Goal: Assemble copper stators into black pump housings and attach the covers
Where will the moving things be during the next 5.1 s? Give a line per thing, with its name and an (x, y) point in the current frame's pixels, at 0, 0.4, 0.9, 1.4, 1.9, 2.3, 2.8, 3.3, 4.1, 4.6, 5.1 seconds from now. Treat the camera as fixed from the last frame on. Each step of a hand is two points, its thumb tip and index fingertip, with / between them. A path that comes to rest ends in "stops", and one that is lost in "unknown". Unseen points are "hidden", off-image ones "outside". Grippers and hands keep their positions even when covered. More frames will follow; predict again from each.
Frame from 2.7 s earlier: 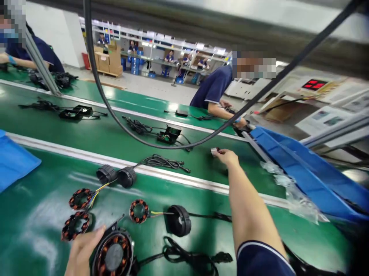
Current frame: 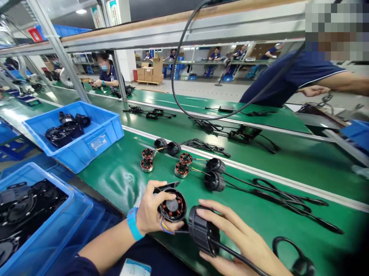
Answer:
black pump housing with copper stator: (172, 205) (170, 210) (172, 209) (172, 209) (173, 209) (172, 209) (172, 211) (187, 212) (178, 206) (181, 209) (178, 219)
black ribbed cover with cable: (204, 231) (196, 234) (196, 249) (195, 247) (194, 244) (193, 245) (198, 248) (220, 252) (199, 214) (214, 198) (189, 207)
left hand: (182, 224)/(173, 197) (178, 223)/(170, 201) (180, 223)/(172, 199) (182, 226)/(171, 199) (183, 226)/(172, 199) (182, 225)/(172, 199) (184, 228)/(174, 202) (200, 236)/(187, 203) (188, 219)/(181, 216) (186, 223)/(179, 212) (187, 232)/(175, 222)
right hand: (208, 244)/(200, 212) (199, 241)/(195, 212) (203, 248)/(196, 221) (203, 249)/(195, 219) (203, 251)/(194, 218) (202, 251)/(194, 218) (206, 256)/(200, 224) (222, 251)/(222, 227) (200, 235)/(213, 184) (197, 203)/(213, 178) (187, 217)/(184, 183)

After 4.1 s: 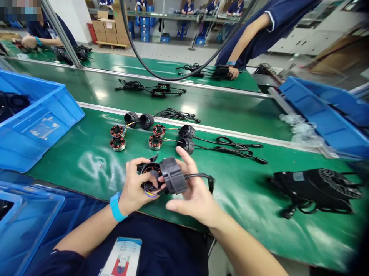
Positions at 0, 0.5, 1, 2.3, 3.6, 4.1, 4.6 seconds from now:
black pump housing with copper stator: (151, 176) (153, 179) (152, 188) (160, 181) (154, 183) (155, 181) (157, 179)
black ribbed cover with cable: (174, 176) (182, 159) (161, 171) (159, 174) (156, 172) (159, 171) (161, 168)
left hand: (161, 185)/(154, 185) (159, 189)/(151, 182) (160, 197)/(149, 191) (166, 189)/(172, 154) (165, 185)/(160, 144) (48, 60)/outside (44, 64)/outside
right hand: (167, 200)/(179, 149) (167, 170)/(181, 143) (158, 185)/(152, 155) (161, 204)/(153, 155) (164, 171)/(166, 164) (168, 170)/(167, 169) (169, 168)/(167, 169)

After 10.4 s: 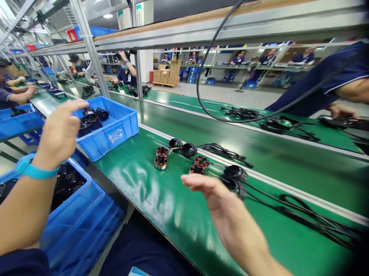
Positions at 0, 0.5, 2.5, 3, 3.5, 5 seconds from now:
empty black pump housing: hidden hidden (93, 113) (123, 139) (207, 210) (156, 187)
left hand: (86, 120)/(92, 112) (106, 135)/(94, 134) (96, 115)/(90, 108) unknown
right hand: (229, 194)/(190, 183) (179, 195)/(170, 203) unknown

